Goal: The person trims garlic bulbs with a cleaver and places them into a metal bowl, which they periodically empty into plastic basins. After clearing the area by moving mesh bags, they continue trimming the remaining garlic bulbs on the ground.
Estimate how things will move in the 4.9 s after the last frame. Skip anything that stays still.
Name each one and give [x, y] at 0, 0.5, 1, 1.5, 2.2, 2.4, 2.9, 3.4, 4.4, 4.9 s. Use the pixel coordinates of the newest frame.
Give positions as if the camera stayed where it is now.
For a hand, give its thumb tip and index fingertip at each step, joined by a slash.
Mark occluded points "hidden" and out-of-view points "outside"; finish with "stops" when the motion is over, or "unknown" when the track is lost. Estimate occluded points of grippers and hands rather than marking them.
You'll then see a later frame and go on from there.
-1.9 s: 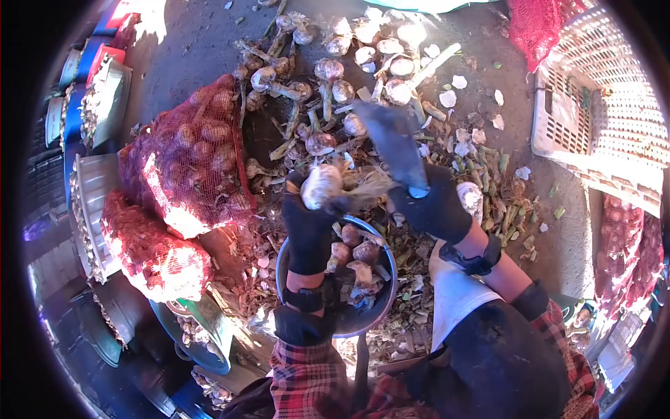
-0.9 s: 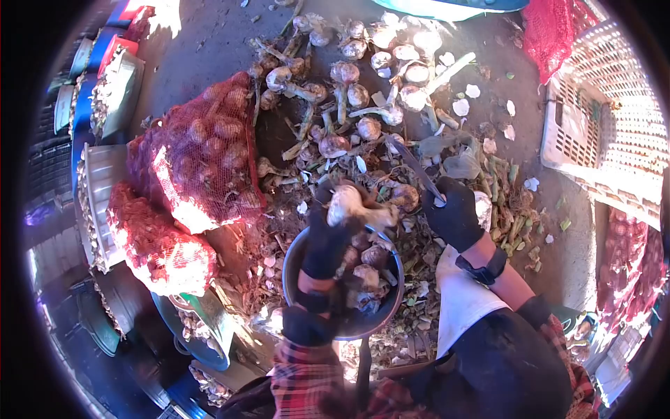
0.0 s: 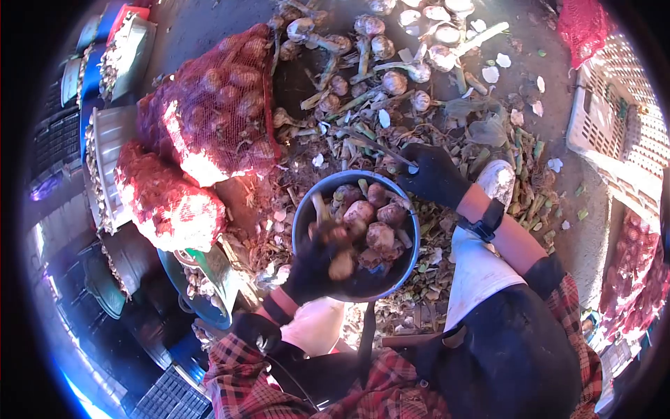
cleaver: [381, 150] [412, 118] [358, 239] [377, 223] [379, 187] [391, 193] [440, 135] [412, 154] [408, 155] [404, 148]
garlic bulb: [340, 264] [350, 280] stops
garlic bulb: [425, 149] [421, 144] [415, 137] [358, 124] [380, 158] [385, 167] [357, 154] [359, 186] [357, 212] [357, 212]
garlic bulb: [281, 117] [281, 117] [281, 117] [281, 117] [281, 117] [281, 117] [281, 117] [281, 117] [302, 107] [315, 101]
left hand: [348, 270]/[353, 239] [337, 279]/[331, 252] [391, 128]/[412, 142] [347, 127]/[371, 112] [386, 198]/[373, 160] [401, 200]/[391, 156] [384, 164]/[349, 127] [357, 202]/[371, 170] [324, 121]/[320, 109] [326, 102]/[298, 87]
right hand: [400, 175]/[401, 161] [421, 154]/[426, 148] [397, 228]/[401, 206] [415, 229]/[423, 201] [431, 175]/[437, 162] [426, 180]/[439, 162] [439, 157]/[446, 151] [421, 164]/[423, 159] [429, 174]/[434, 172] [426, 169]/[431, 165]

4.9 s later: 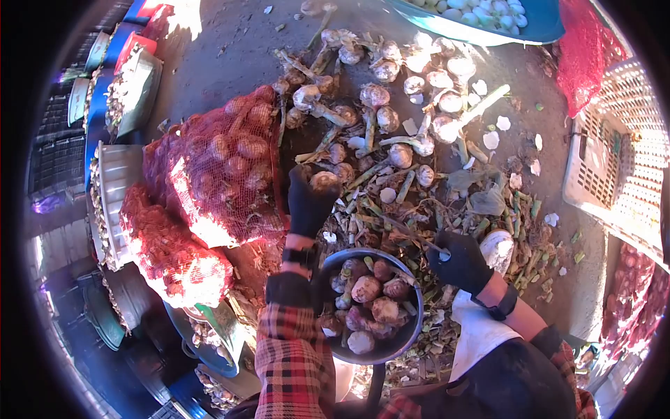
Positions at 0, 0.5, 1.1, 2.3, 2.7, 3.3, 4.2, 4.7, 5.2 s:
cleaver: [410, 233] [379, 245] [419, 201] [414, 221] [376, 231] [412, 205] [435, 204] [475, 188] [476, 188]
garlic bulb: [325, 183] [384, 218] [365, 221] [409, 294] [409, 294] [409, 294] [409, 294] hidden hidden
garlic bulb: [343, 173] [343, 173] [343, 173] [340, 174] [384, 214] [396, 251] [363, 296] [366, 288] [366, 288]
garlic bulb: hidden hidden [455, 273] [455, 273] [455, 273] [455, 273] [455, 273] [457, 282] [459, 290]
left hand: [335, 183]/[308, 167] [379, 240]/[368, 210] [398, 232]/[366, 202] [343, 182]/[341, 162] [384, 237]/[385, 217] [422, 266]/[412, 261] [375, 316]/[378, 288] [467, 294]/[468, 281] [455, 304]/[465, 282]
right hand: [430, 253]/[435, 248] [419, 253]/[429, 237] [441, 222]/[451, 218] [426, 243]/[431, 239] [416, 244]/[424, 228] [438, 235]/[443, 223] [444, 226]/[449, 223] [470, 220]/[474, 218] [473, 221]/[476, 219]

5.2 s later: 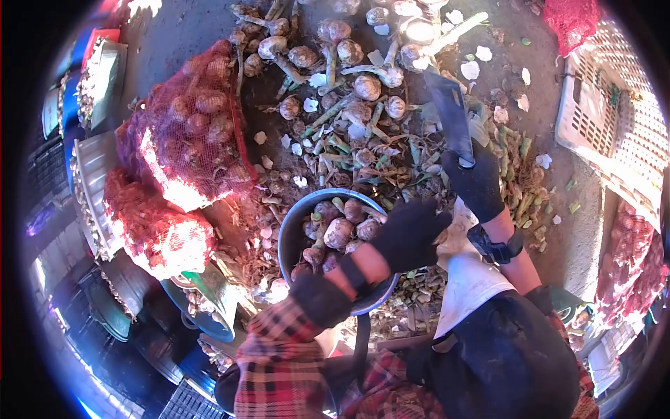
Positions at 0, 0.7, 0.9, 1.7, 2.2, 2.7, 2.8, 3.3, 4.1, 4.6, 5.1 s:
cleaver: [451, 115] [429, 124] [420, 133] [336, 167] [390, 122] [383, 138] [389, 153] [407, 125] [370, 164] [408, 89] [409, 146]
garlic bulb: [438, 233] [332, 291] [321, 281] stops
garlic bulb: [290, 107] [290, 107] [290, 107] [350, 145] [368, 179] [330, 156] [344, 177] hidden hidden hidden hidden
garlic bulb: [367, 87] [367, 87] [367, 87] [367, 87] [367, 87] [367, 87] [367, 87] [369, 86] [368, 136] [279, 120] [342, 173]
left hand: [435, 248]/[444, 224] [333, 291]/[333, 261] [299, 152]/[289, 124] [354, 170]/[349, 147] [389, 205]/[378, 163] [343, 163]/[340, 144] [352, 190]/[360, 161] [375, 97]/[361, 69] [375, 173]/[374, 154] [304, 125]/[277, 97] [343, 171]/[355, 156]
right hand: [449, 152]/[454, 150] [430, 157]/[438, 157] [427, 161]/[433, 162] [385, 181]/[393, 156] [414, 152]/[423, 139] [395, 155]/[401, 153] [399, 170]/[406, 164] [421, 154]/[427, 155] [414, 160]/[419, 139] [423, 129]/[432, 130] [411, 157]/[417, 153]

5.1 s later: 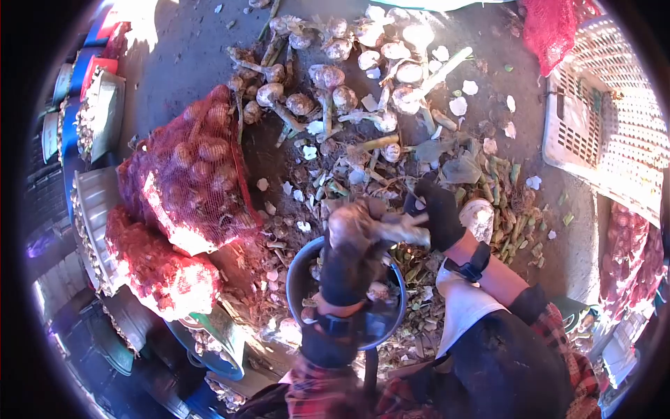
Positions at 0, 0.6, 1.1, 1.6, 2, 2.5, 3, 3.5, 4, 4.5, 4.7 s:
cleaver: [406, 191] [392, 117] [349, 221] [368, 224] [411, 140] [403, 169] [406, 87] [382, 157] [347, 225] [382, 164] [366, 178]
garlic bulb: [392, 152] [379, 160] [354, 196] [368, 210] [286, 187] [362, 230] [334, 301] hidden hidden hidden hidden
garlic bulb: [406, 100] [406, 100] [406, 100] [406, 100] [406, 100] [406, 100] [406, 100] [348, 168] [354, 187] [352, 210] [351, 209]
left hand: [352, 227]/[361, 211] [375, 244]/[345, 199] [372, 227]/[358, 194] [384, 248]/[387, 223] [317, 185]/[288, 170] [383, 238]/[369, 212] [339, 312]/[333, 293] [361, 172]/[345, 146] [357, 225]/[341, 188] [380, 230]/[354, 185] [377, 225]/[349, 185]
right hand: [409, 201]/[414, 196] [383, 169]/[400, 161] [392, 224]/[404, 207] [404, 217]/[409, 201] [412, 180]/[419, 183] [414, 185]/[420, 180] [439, 105]/[439, 96] [390, 200]/[401, 191] [396, 211]/[403, 194] [420, 180]/[428, 170] [402, 198]/[409, 185]

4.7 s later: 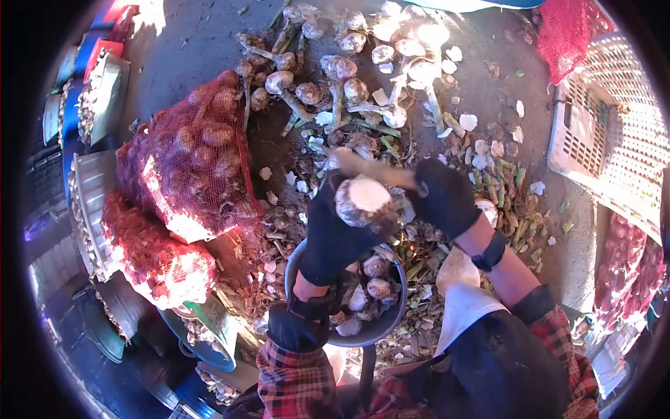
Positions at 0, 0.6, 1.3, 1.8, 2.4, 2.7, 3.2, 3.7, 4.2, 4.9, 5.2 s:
cleaver: [377, 171] [398, 182] [401, 173] [372, 200] [301, 273] [334, 254] [335, 241] [115, 365] [112, 380] hidden [453, 154]
metal bowl: [345, 288] [345, 288] [345, 288] [345, 288] [341, 292] [345, 288] [349, 283] [190, 359] [149, 348] [302, 295] [371, 297]
garlic bulb: [363, 201] [335, 198] [345, 270] [345, 270] hidden hidden hidden hidden hidden hidden hidden
garlic bulb: [339, 158] [339, 158] [339, 158] [312, 238] hidden hidden hidden hidden hidden hidden hidden
left hand: [388, 219]/[362, 176] [336, 205]/[342, 184] [330, 223]/[330, 189] [323, 248]/[315, 219] [298, 301]/[282, 287] [313, 341]/[304, 332] [339, 328]/[330, 322] [225, 359]/[214, 349] [170, 324]/[167, 322] [252, 310]/[244, 293] [310, 276]/[303, 254]
right hand: [411, 194]/[419, 181] [402, 191]/[408, 187] [415, 195]/[420, 194] [376, 204]/[379, 196] [335, 275]/[322, 257] [357, 267]/[354, 253] [350, 269]/[351, 241] [138, 374]/[131, 364] [125, 383]/[114, 378] outside [456, 245]/[474, 224]

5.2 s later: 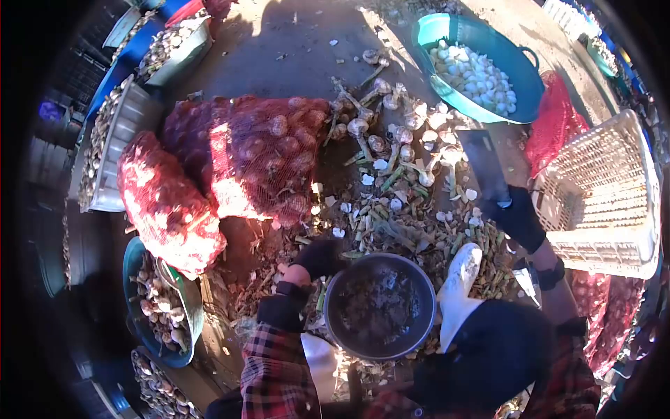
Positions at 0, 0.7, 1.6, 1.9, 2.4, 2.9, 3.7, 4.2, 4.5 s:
cleaver: [485, 166] [439, 196] [420, 196] [420, 215] [438, 189] [429, 228] [414, 182] [417, 215] [456, 193]
garlic bulb: [357, 128] [358, 127] [412, 195] [417, 203] [385, 175] [425, 251] [407, 231] stops
garlic bulb: [377, 144] [377, 144] [377, 144] [377, 144] [377, 144] [377, 144] [404, 182] [407, 207] [397, 195]
left hand: [347, 265]/[342, 249] [374, 126]/[348, 117] [417, 213]/[411, 186] [433, 227]/[431, 203] [401, 173]/[396, 168] [425, 241]/[435, 226] [420, 198]/[410, 162] [426, 218]/[426, 211] [423, 193]/[412, 173]
right hand: [484, 204]/[489, 202] [449, 210]/[452, 213] [444, 203]/[450, 191] [442, 218]/[449, 205] [444, 207]/[447, 209] [432, 233]/[436, 233] [437, 199]/[445, 192] [435, 218]/[442, 205] [459, 209]/[462, 210]

